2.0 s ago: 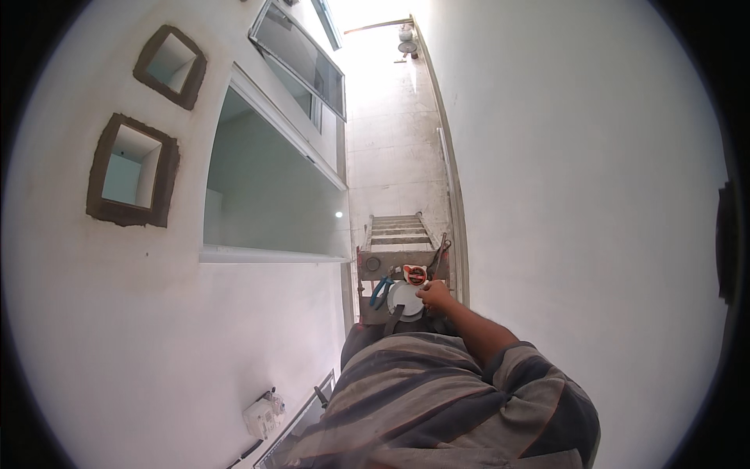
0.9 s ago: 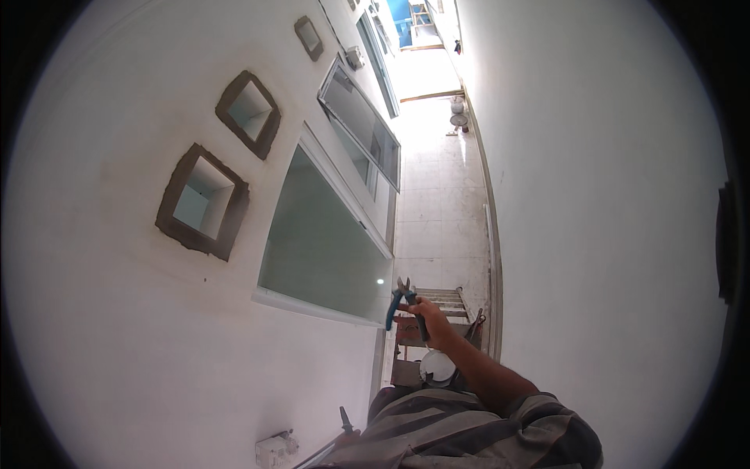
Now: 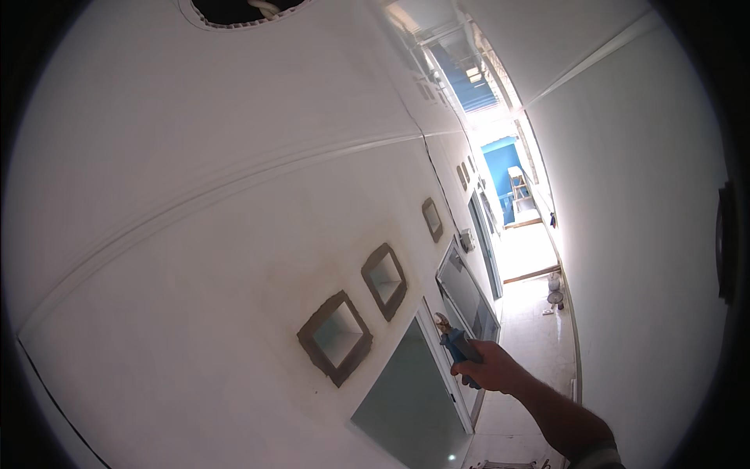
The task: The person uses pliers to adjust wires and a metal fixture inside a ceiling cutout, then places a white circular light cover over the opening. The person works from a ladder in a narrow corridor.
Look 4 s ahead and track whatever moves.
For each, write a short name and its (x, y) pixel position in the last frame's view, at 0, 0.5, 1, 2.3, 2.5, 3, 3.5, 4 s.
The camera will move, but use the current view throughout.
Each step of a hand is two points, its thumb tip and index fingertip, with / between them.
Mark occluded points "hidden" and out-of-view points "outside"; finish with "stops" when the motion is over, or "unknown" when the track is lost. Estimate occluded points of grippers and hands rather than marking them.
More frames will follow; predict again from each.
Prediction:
blue-handled cutting pliers: (457, 346) (366, 93) (340, 47) (275, 50) (321, 57) (463, 377) outside outside
left hand: (370, 364)/(376, 372) (346, 231)/(360, 246) (353, 244)/(366, 257) (399, 456)/(404, 463) (405, 464)/outside outside outside outside
right hand: (458, 371)/(457, 358) (374, 110)/(357, 111) (331, 41)/(327, 61) (259, 34)/(243, 51) (297, 59)/(296, 78) (462, 385)/(464, 390) outside outside

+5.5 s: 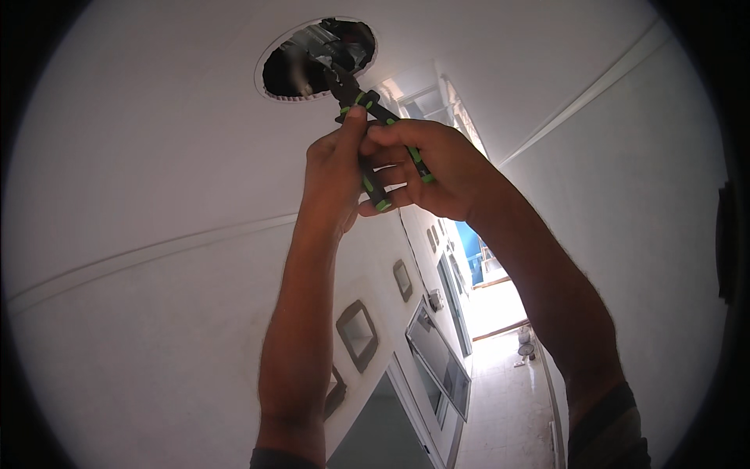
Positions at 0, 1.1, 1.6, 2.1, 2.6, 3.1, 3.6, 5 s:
green and black combination pliers: (370, 123) (360, 135) (351, 144) (357, 131) (359, 141) (357, 128) (362, 125) (348, 141)
left hand: (355, 108)/(382, 137) (348, 129)/(370, 151) (337, 132)/(353, 164) (345, 127)/(360, 153) (349, 132)/(361, 158) (342, 122)/(360, 146) (351, 115)/(371, 142) (340, 137)/(359, 150)
right hand: (379, 126)/(367, 151) (356, 152)/(345, 168) (338, 166)/(327, 179) (355, 146)/(343, 170) (360, 146)/(350, 169) (351, 137)/(348, 156) (353, 138)/(354, 158) (334, 162)/(339, 174)

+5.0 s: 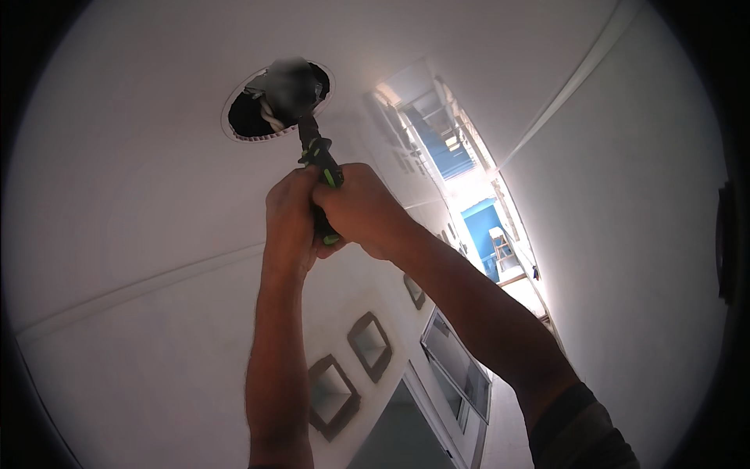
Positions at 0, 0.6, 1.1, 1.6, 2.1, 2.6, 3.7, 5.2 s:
green and black combination pliers: (321, 169) (336, 153) (344, 149) (376, 137) (405, 124) (388, 86) (329, 121) (359, 104)
left hand: (313, 167)/(333, 176) (324, 147)/(356, 165) (334, 135)/(351, 150) (359, 136)/(404, 120) (377, 122)/(430, 99) (378, 101)/(431, 78) (295, 131)/(322, 89) (340, 117)/(402, 116)
right hand: (308, 193)/(317, 201) (336, 176)/(345, 194) (350, 167)/(356, 181) (403, 146)/(404, 123) (416, 139)/(425, 149) (429, 119)/(424, 105) (333, 126)/(370, 124) (390, 122)/(412, 113)

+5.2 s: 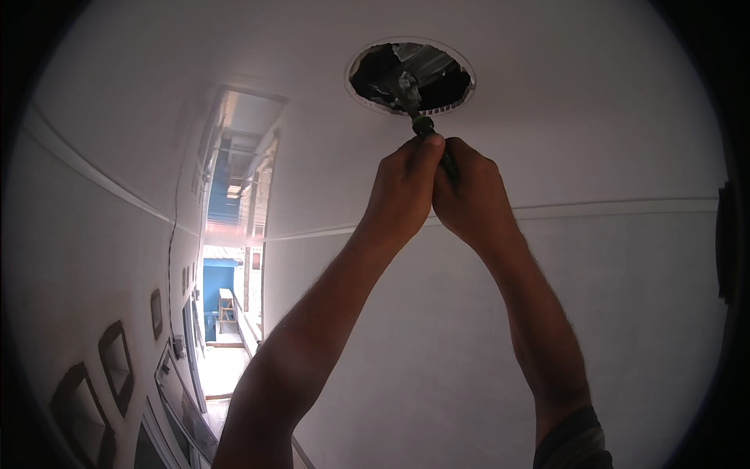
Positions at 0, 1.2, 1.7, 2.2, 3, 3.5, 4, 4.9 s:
green and black combination pliers: (429, 136) (405, 156) (397, 154) (398, 150) (386, 128) (395, 160) (389, 126) (382, 107)
left hand: (443, 137)/(442, 170) (435, 161)/(419, 180) (448, 178)/(408, 185) (440, 172)/(405, 181) (439, 189)/(380, 161) (447, 209)/(396, 177) (439, 169)/(398, 171) (415, 136)/(370, 144)
right hand: (432, 165)/(439, 172) (411, 168)/(393, 188) (395, 170)/(380, 190) (396, 167)/(381, 184) (375, 159)/(353, 163) (382, 188)/(373, 206) (375, 155)/(372, 182) (355, 129)/(350, 133)

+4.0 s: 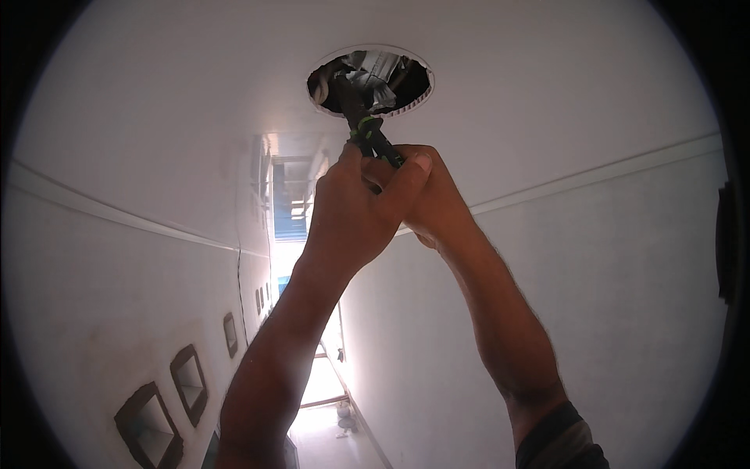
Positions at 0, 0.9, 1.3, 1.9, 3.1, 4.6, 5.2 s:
green and black combination pliers: (368, 134) (356, 118) (335, 115) (408, 468) hidden hidden hidden
left hand: (422, 164)/(394, 175) (390, 138)/(361, 155) (364, 136)/(338, 150) outside outside (210, 252)/(201, 255) (277, 121)/(254, 158)
right hand: (363, 165)/(371, 191) (335, 147)/(335, 151) (311, 144)/(310, 140) outside outside outside outside

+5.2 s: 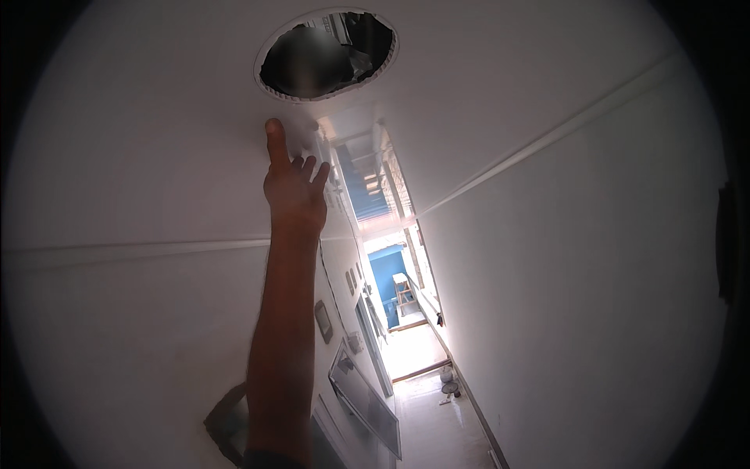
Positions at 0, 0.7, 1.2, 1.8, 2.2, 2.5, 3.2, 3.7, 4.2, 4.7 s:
green and black combination pliers: hidden (533, 416) (409, 84) (349, 90) (343, 114) (395, 100) (358, 100) (401, 101) (524, 356) (476, 432)
left hand: (269, 124)/(277, 161) (292, 126)/(282, 123) (282, 101)/(298, 111) (279, 102)/(305, 122) (275, 107)/(300, 133) (279, 109)/(301, 123) (279, 113)/(300, 127) (273, 114)/(293, 119) (316, 223)/(290, 198) (333, 118)/(325, 105)
right hand: outside (529, 421)/(532, 398) (468, 128)/(397, 61) (410, 138)/(317, 91) (407, 152)/(322, 100) (434, 138)/(384, 84) (419, 145)/(339, 93) (449, 148)/(392, 83) (532, 383)/(528, 340) (476, 453)/(470, 453)

